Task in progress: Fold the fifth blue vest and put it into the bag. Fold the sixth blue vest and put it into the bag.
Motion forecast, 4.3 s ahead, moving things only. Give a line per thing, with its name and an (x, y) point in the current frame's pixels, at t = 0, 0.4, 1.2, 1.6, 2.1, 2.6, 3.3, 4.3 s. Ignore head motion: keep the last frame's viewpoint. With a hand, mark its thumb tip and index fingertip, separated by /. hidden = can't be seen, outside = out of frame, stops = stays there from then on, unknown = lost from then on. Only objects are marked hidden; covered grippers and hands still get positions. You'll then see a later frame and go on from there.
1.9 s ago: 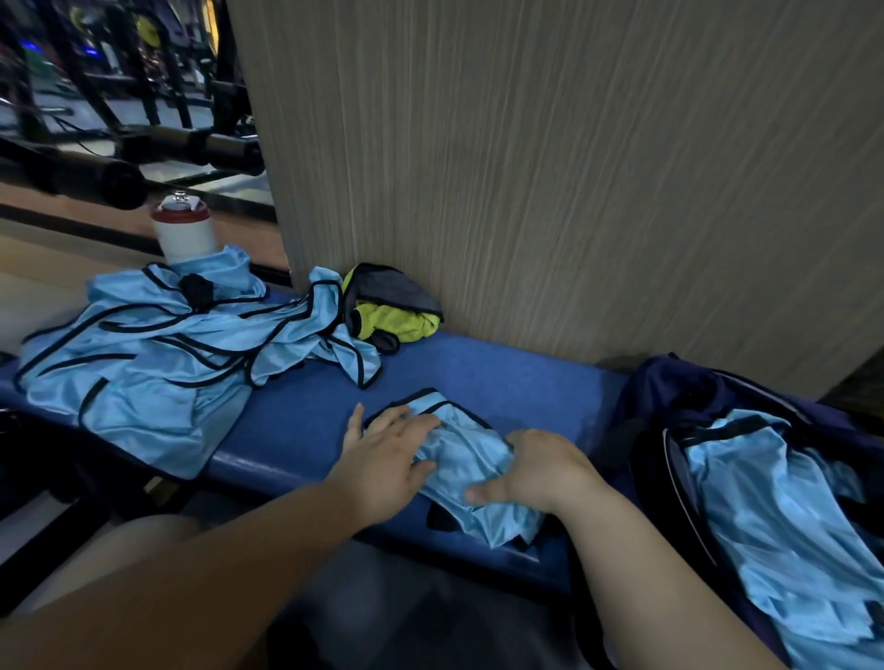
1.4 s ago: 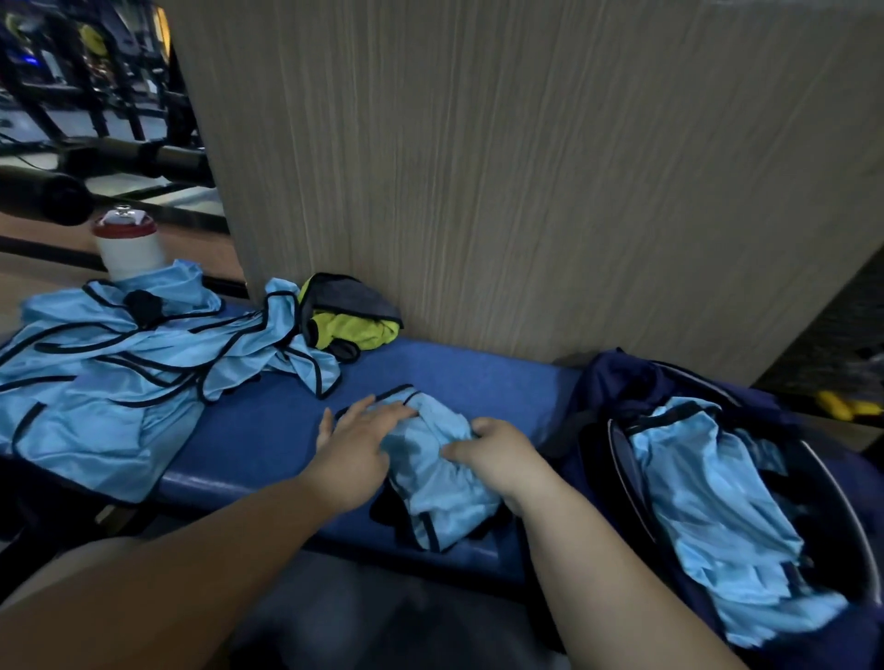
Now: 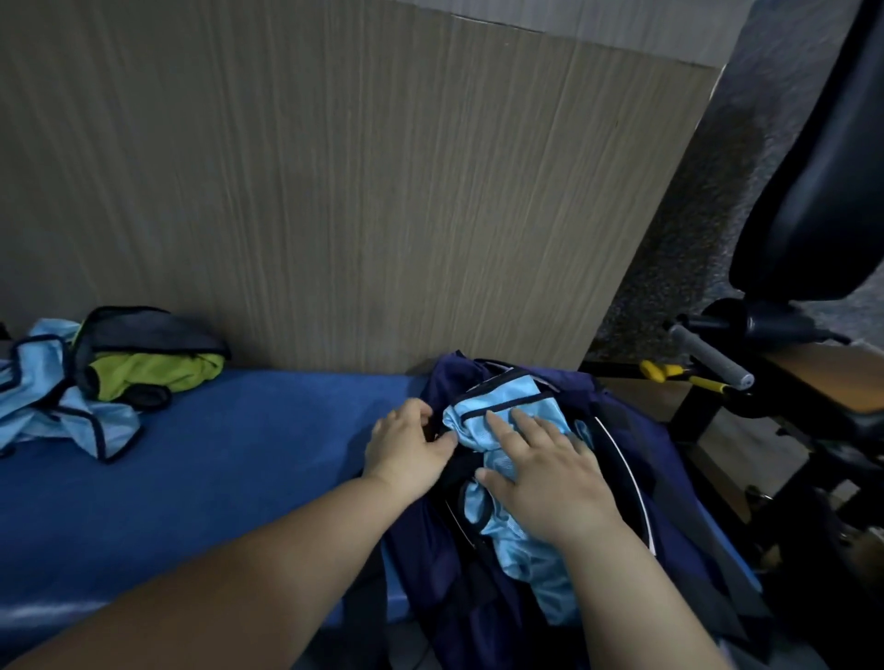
light blue vest with black trim: (508, 423) (501, 433) (519, 435) (448, 476) stops
light blue vest with black trim: (62, 419) (62, 419) (62, 419) (62, 419) (62, 419) (43, 424) (257, 424) (220, 473)
left hand: (451, 428)/(433, 410) (434, 390)/(426, 418) (375, 434)/(370, 394) (67, 467)/(47, 435) outside outside (107, 441)/(115, 433) outside/(36, 374)
right hand: (477, 462)/(492, 403) (469, 473)/(491, 418) (418, 403)/(432, 384) (118, 485)/(130, 456) (37, 433)/(47, 366) outside/(16, 426) (351, 308)/(349, 298) (266, 432)/(277, 422)

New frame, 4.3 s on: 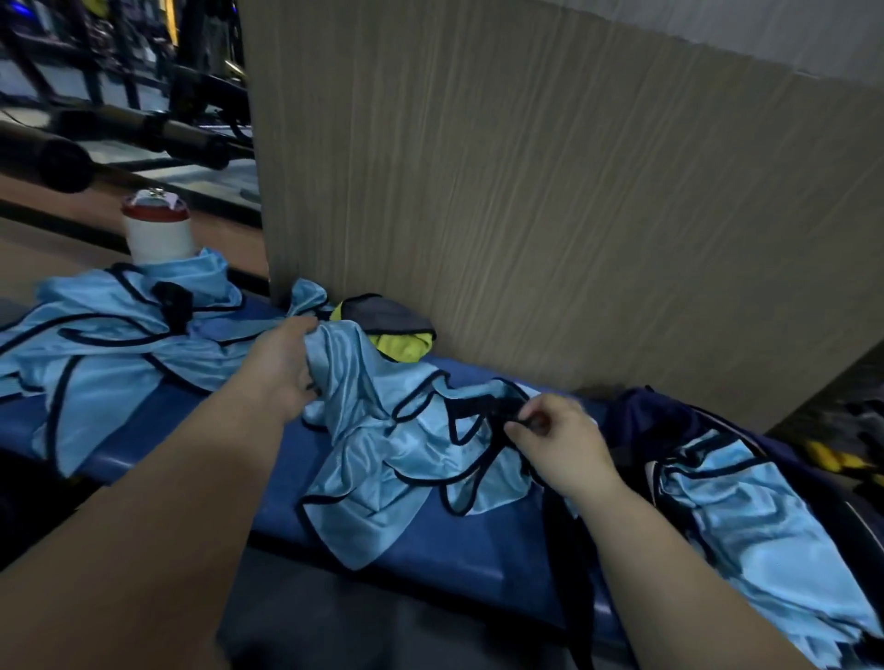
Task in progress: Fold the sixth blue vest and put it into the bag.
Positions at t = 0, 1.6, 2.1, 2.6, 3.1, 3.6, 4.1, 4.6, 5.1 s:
light blue vest with black trim: (407, 442) (452, 476) (437, 493) (497, 453) (495, 478) (505, 466) (525, 483) (498, 484) (484, 490)
left hand: (321, 319)/(336, 330) (408, 506)/(412, 445) (430, 471)/(431, 462) (360, 415)/(340, 415) (435, 460)/(449, 436) (389, 438)/(373, 408) (398, 443)/(382, 427) (388, 446)/(387, 417) (391, 424)/(401, 396)
right hand: (503, 425)/(515, 419) (733, 442)/(728, 431) (444, 500)/(457, 447) (649, 397)/(638, 394) (485, 429)/(492, 396) (541, 417)/(529, 413) (595, 482)/(634, 501) (496, 466)/(520, 444) (492, 449)/(493, 437)

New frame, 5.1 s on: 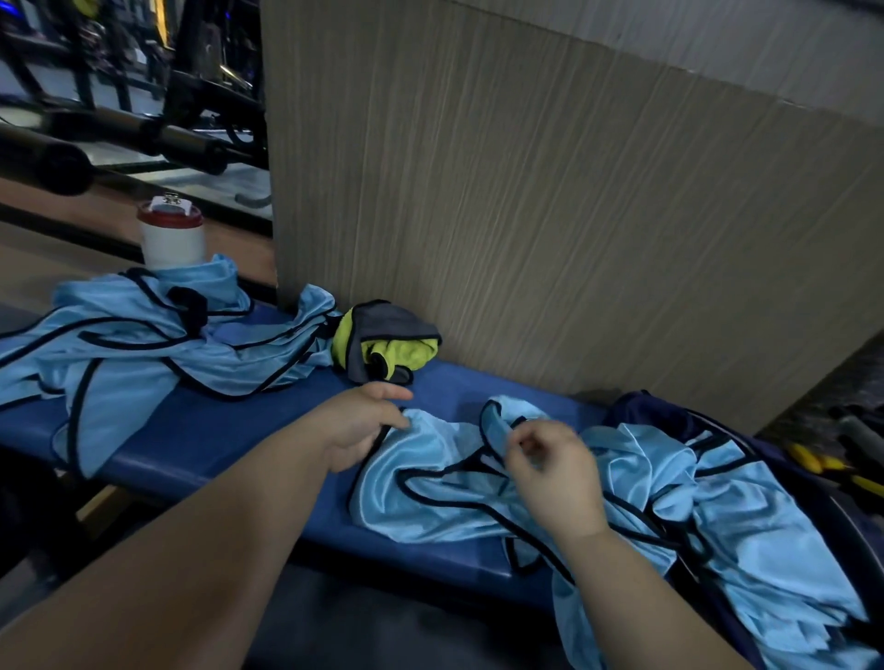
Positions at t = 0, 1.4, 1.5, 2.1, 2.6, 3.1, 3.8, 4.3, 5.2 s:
light blue vest with black trim: (490, 490) (492, 492) (496, 494) (492, 502) (486, 487) (502, 482) (554, 520) (565, 539) (558, 546)
left hand: (407, 425)/(415, 399) (408, 394)/(439, 387) (426, 393)/(446, 402) (485, 423)/(475, 409) (454, 389)/(447, 383) (470, 410)/(469, 377) (455, 433)/(482, 387) (368, 136)/(350, 151) (327, 6)/outside
right hand: (504, 449)/(506, 438) (520, 441)/(526, 458) (514, 423)/(524, 452) (473, 432)/(504, 425) (505, 398)/(509, 421) (524, 382)/(522, 366) (630, 326)/(619, 324) outside outside

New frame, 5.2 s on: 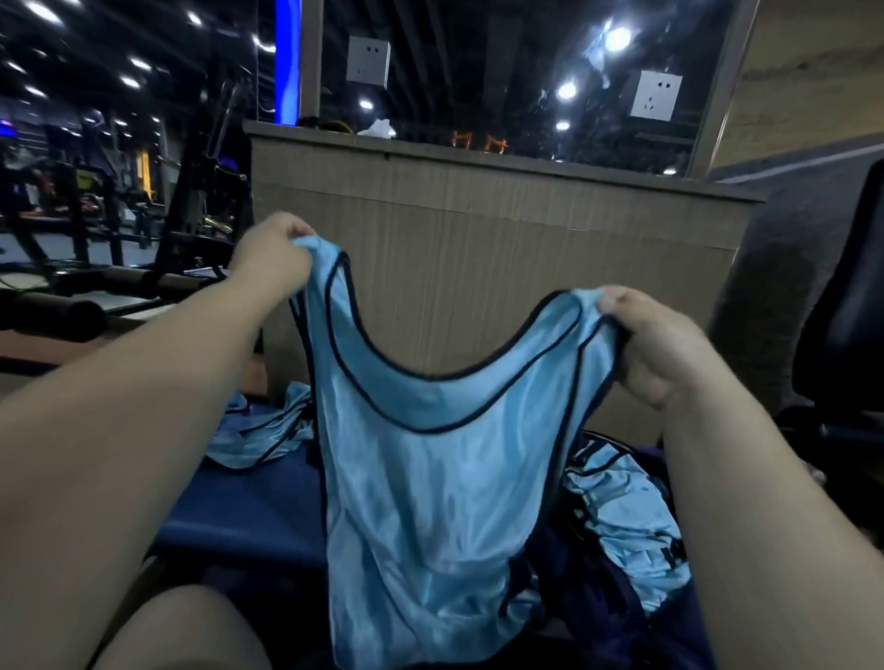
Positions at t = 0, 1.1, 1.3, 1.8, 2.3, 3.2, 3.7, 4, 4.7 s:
light blue vest with black trim: (435, 483) (433, 522) (434, 522) (443, 523) (447, 513) (404, 494) (393, 505) (412, 517) (416, 506)
left hand: (296, 247)/(313, 237) (480, 372)/(468, 363) (480, 367)/(466, 360) (478, 330)/(459, 344) (404, 340)/(397, 334) (305, 285)/(324, 288) (311, 308)/(312, 297) (349, 350)/(337, 349) (417, 325)/(406, 335)
right hand: (596, 304)/(585, 301) (481, 401)/(492, 377) (507, 373)/(506, 366) (496, 375)/(507, 355) (530, 352)/(541, 356) (573, 358)/(567, 364) (548, 377)/(530, 382) (516, 384)/(528, 381) (532, 356)/(512, 326)

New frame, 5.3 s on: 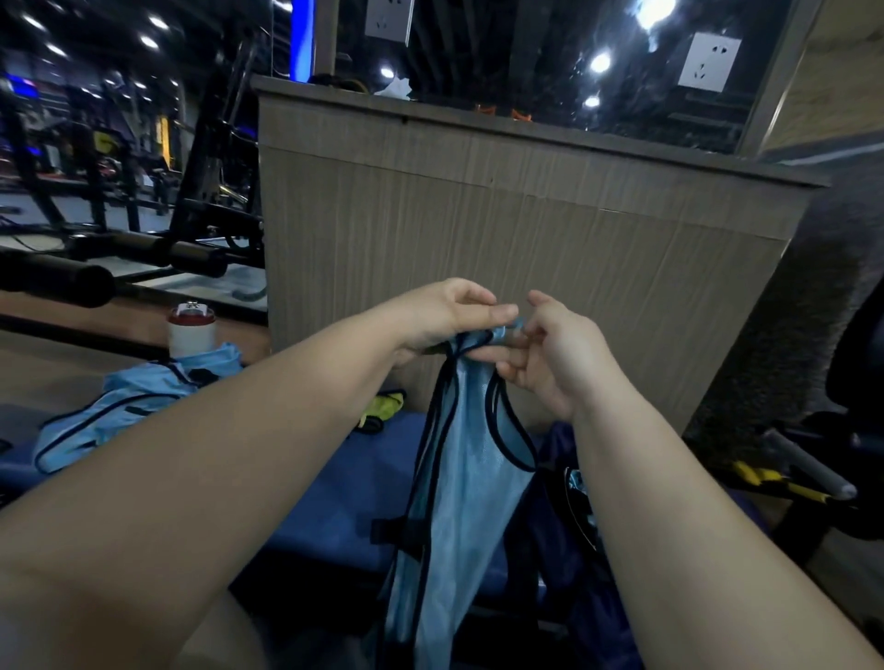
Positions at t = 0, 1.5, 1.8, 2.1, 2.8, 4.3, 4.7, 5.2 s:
light blue vest with black trim: (459, 497) (467, 479) (469, 494) (457, 485) (451, 469) (373, 464) (391, 470) (405, 476)
left hand: (522, 322)/(501, 307) (447, 486)/(462, 464) (432, 527)/(460, 515) (428, 494)/(445, 478) (448, 458)/(466, 439) (350, 460)/(331, 466) (331, 471)/(315, 454) (326, 467)/(296, 472)
right hand: (517, 332)/(525, 293) (622, 307)/(607, 314) (613, 302)/(598, 304) (601, 333)/(600, 316) (510, 360)/(513, 351) (489, 489)/(481, 448) (571, 450)/(551, 429) (601, 466)/(592, 459)

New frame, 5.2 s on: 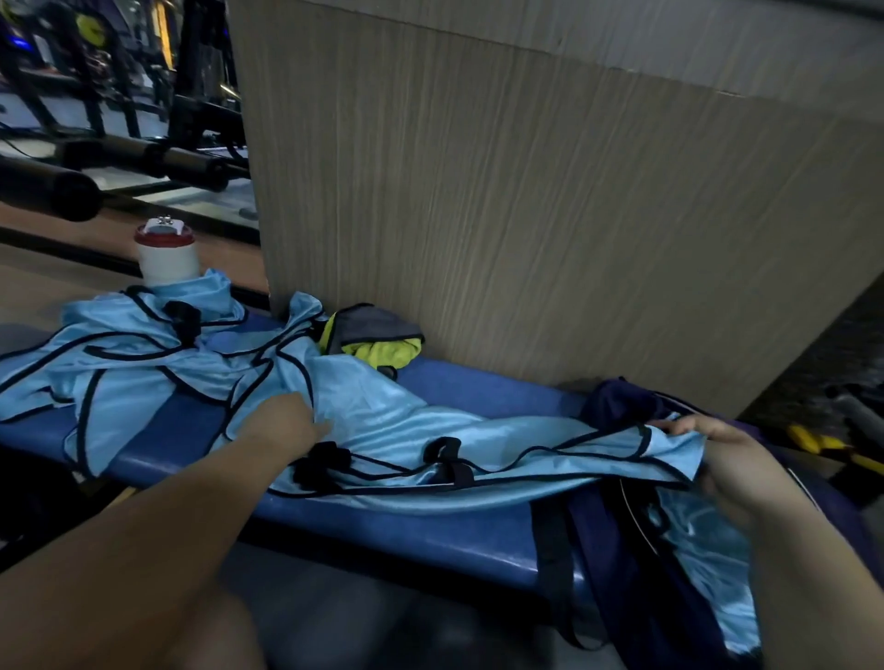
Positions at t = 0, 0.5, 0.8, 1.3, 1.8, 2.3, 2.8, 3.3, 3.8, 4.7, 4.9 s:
light blue vest with black trim: (421, 445) (425, 449) (421, 445) (424, 445) (412, 434) (423, 433) (458, 468) (445, 470) (471, 474) (445, 497) (430, 477)
left hand: (329, 424)/(295, 427) (316, 415)/(316, 386) (299, 412)/(286, 370) (319, 421)/(286, 352) (499, 485)/(491, 446) (496, 488)/(491, 483) (430, 466)/(411, 435) (343, 464)/(359, 463) (436, 435)/(426, 441) (481, 382)/(526, 435) (484, 471)/(498, 459)
right hand: (672, 450)/(665, 443) (609, 431)/(630, 452) (598, 449)/(595, 443) (603, 456)/(592, 438) (617, 489)/(635, 441) (709, 453)/(683, 426) (756, 456)/(741, 425) (687, 452)/(703, 428) (727, 454)/(710, 416) (496, 484)/(492, 410) (500, 490)/(484, 463)

